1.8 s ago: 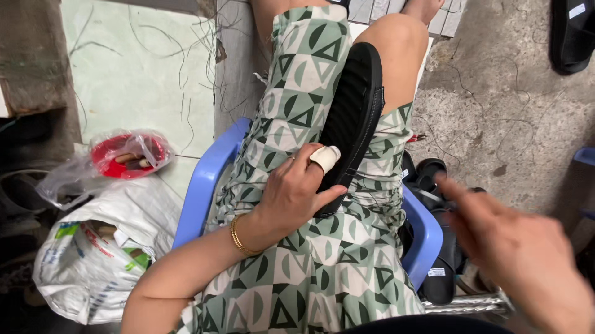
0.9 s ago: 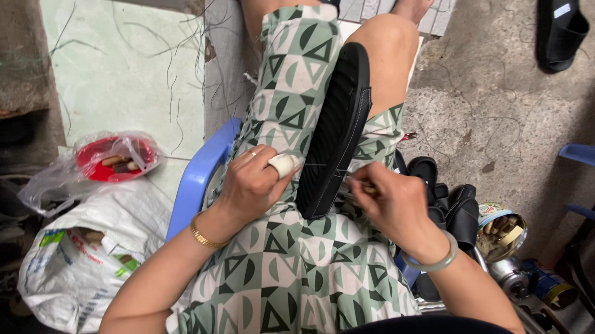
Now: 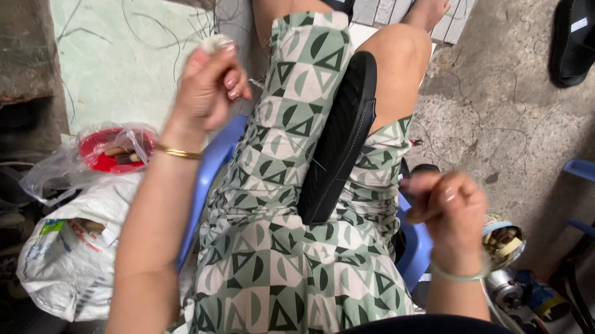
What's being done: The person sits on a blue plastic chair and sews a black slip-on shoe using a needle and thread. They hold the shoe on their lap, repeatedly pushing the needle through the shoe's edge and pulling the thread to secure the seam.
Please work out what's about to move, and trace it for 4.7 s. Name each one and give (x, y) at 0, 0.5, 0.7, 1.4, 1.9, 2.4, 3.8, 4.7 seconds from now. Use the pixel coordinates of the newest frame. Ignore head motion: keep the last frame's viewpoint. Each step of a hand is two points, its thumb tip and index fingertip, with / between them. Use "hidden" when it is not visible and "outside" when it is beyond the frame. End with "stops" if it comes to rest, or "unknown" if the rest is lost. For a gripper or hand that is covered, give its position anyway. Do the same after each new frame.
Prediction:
black slip-on shoe with ribbed sole: (339, 136) (351, 141) (350, 142) (349, 138) (337, 140) (352, 136) (343, 140) (343, 140)
wooden-handled sewing awl: (370, 195) (368, 193) (367, 195) (363, 179) (372, 190) (454, 218) (456, 179) (381, 197)
thin sewing thread: (316, 163) hidden hidden hidden hidden (387, 190) (323, 168) (323, 164)
left hand: (237, 49)/(230, 62) (336, 211)/(355, 123) (336, 210)/(356, 122) (334, 207)/(358, 122) (315, 184)/(325, 174) (340, 198)/(313, 186) (211, 98)/(230, 92) (315, 178)/(317, 101)
right hand: (443, 188)/(439, 206) (375, 209)/(360, 176) (374, 210)/(362, 176) (356, 189)/(368, 155) (369, 194)/(374, 162) (459, 238)/(448, 180) (461, 180)/(458, 152) (391, 207)/(382, 174)

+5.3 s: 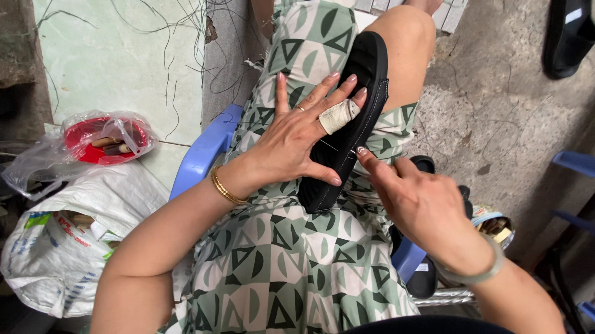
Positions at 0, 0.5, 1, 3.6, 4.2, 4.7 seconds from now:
black slip-on shoe with ribbed sole: (353, 125) (345, 118) (351, 130) (351, 118) (356, 112) (360, 94)
wooden-handled sewing awl: (364, 165) (390, 173) (360, 164) (411, 168) (370, 166) (363, 154)
thin sewing thread: (330, 147) (330, 146) (336, 158) hidden hidden hidden
left hand: (339, 190)/(362, 99) (307, 150)/(297, 133) (322, 166)/(330, 131) outside (338, 190)/(349, 91) (354, 177)/(335, 101)
right hand: (378, 183)/(367, 152) (337, 328)/(355, 295) (361, 172)/(362, 139) (395, 171)/(407, 155) (377, 183)/(364, 155) (361, 165)/(364, 128)

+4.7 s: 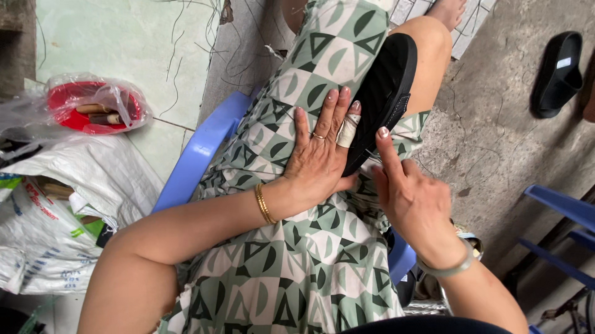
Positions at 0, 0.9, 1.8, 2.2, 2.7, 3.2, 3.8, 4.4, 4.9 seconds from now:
black slip-on shoe with ribbed sole: (381, 100) (384, 119) (379, 124) (379, 124) (379, 124) (382, 118) (387, 105) (393, 138) (393, 138)
wooden-handled sewing awl: (376, 161) (384, 180) (372, 183) (431, 242) (407, 204) (387, 173) (376, 165) (412, 184) (388, 175)
thin sewing thread: hidden (349, 157) (345, 159) (344, 150) (342, 141) hidden hidden hidden hidden
left hand: (362, 182)/(358, 103) (338, 166)/(333, 162) (306, 178)/(284, 183) outside (212, 18)/outside (357, 199)/(373, 98) (358, 177)/(366, 102) unknown
right hand: (373, 170)/(383, 135) (372, 178)/(386, 147) (381, 179)/(378, 173) (531, 238)/(491, 249) (449, 199)/(469, 176) (393, 191)/(387, 162) (373, 168)/(388, 129) (401, 195)/(424, 163) (389, 184)/(394, 168)

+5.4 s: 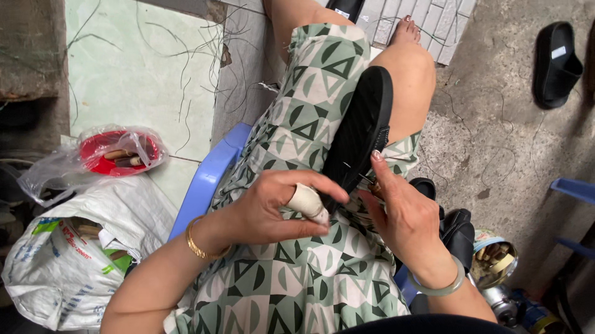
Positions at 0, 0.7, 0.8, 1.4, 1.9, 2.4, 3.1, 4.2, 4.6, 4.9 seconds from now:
black slip-on shoe with ribbed sole: (360, 135) (360, 138) (347, 138) (347, 138) (347, 138) (353, 135) (354, 133) (357, 126) (351, 140) (351, 140)
wooden-handled sewing awl: (376, 187) (411, 203) (417, 206) (461, 225) (496, 189) (373, 177) (368, 165) (427, 216) (398, 191) (386, 200)
thin sewing thread: hidden hidden (339, 167) (339, 155) (329, 156) hidden hidden hidden (340, 164) (338, 168)
left hand: (330, 216)/(327, 207) (341, 179)/(342, 153) (319, 170)/(319, 153) (268, 60)/(269, 84) (241, 81)/(232, 61) (339, 184)/(360, 105) (347, 182)/(370, 107) (357, 180)/(331, 176) (318, 181)/(299, 167) (319, 187)/(282, 191)
right hand: (366, 187)/(378, 158) (420, 248)/(424, 246) (388, 238)/(403, 249) (514, 232)/(489, 232) (471, 188)/(482, 173) (383, 196)/(370, 164) (363, 177)/(376, 147) (428, 236)/(424, 217) (375, 185)/(374, 180) (352, 198)/(364, 189)

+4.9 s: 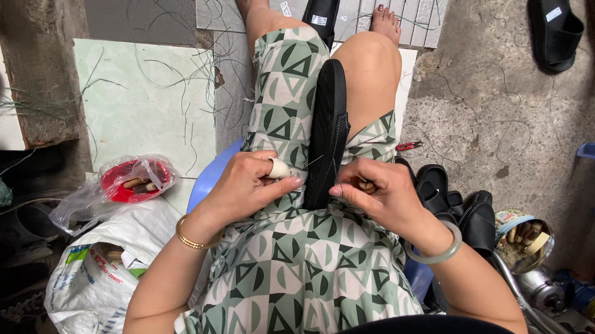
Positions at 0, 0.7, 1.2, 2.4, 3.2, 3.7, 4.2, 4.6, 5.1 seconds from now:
black slip-on shoe with ribbed sole: (326, 134) (326, 134) (326, 134) (339, 115) (327, 131) (325, 132) (321, 132) stops
wooden-handled sewing awl: (366, 185) (393, 208) (452, 157) hidden (358, 162) (386, 163) (424, 165) (394, 200) (383, 185)
thin sewing thread: (315, 161) hidden hidden hidden (311, 153) (314, 161) (310, 143) (307, 127) (312, 147)
left hand: (298, 180)/(266, 190) (279, 18)/(295, 19) (206, 70)/(196, 74) (347, 173)/(316, 116) (309, 165)/(304, 155) (317, 179)/(289, 179) (315, 131)/(325, 124) (236, 12)/(231, 20) (333, 171)/(295, 88)
right hand: (333, 187)/(344, 177) (442, 166)/(433, 191) (436, 157)/(436, 135) (355, 158)/(338, 126) (359, 167)/(346, 138) (399, 197)/(401, 203) (388, 169)/(390, 175) (410, 169)/(412, 181) (369, 177)/(350, 146)

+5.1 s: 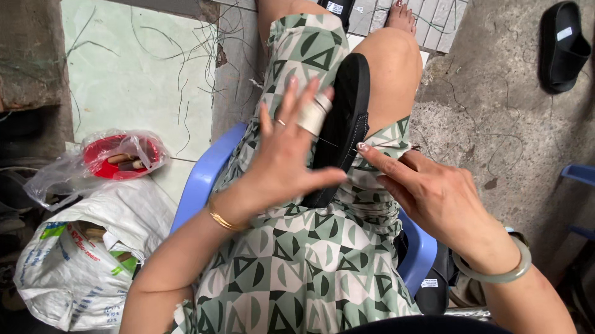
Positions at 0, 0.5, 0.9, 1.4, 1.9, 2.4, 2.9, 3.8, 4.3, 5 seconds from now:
black slip-on shoe with ribbed sole: (342, 128) (348, 114) (343, 132) (341, 123) (342, 129) (344, 130) (344, 130) (344, 126) (350, 120) (346, 133)
wooden-handled sewing awl: (400, 193) (390, 177) (383, 166) (375, 162) (415, 228) (415, 166) (451, 170) hidden hidden (390, 159)
thin sewing thread: (328, 142) (328, 142) (328, 142) (332, 144) (335, 146) (362, 156) (352, 150) (334, 139) (333, 142) (333, 147)
left hand: (344, 171)/(316, 79) (359, 171)/(333, 102) (341, 172)/(324, 119) (327, 154)/(316, 152) (308, 137)/(324, 122) (327, 171)/(310, 138) (327, 133)/(341, 133) (353, 179)/(325, 86) (363, 183)/(335, 100) (314, 153)/(302, 152)
right hand: (383, 182)/(368, 149) (382, 167)/(360, 123) (368, 173)/(374, 136) (370, 168)/(367, 134) (435, 242)/(422, 214) (386, 163)/(386, 166) (412, 172)/(411, 178) (395, 174)/(374, 141) (397, 172)/(371, 139) (383, 168)/(386, 131)

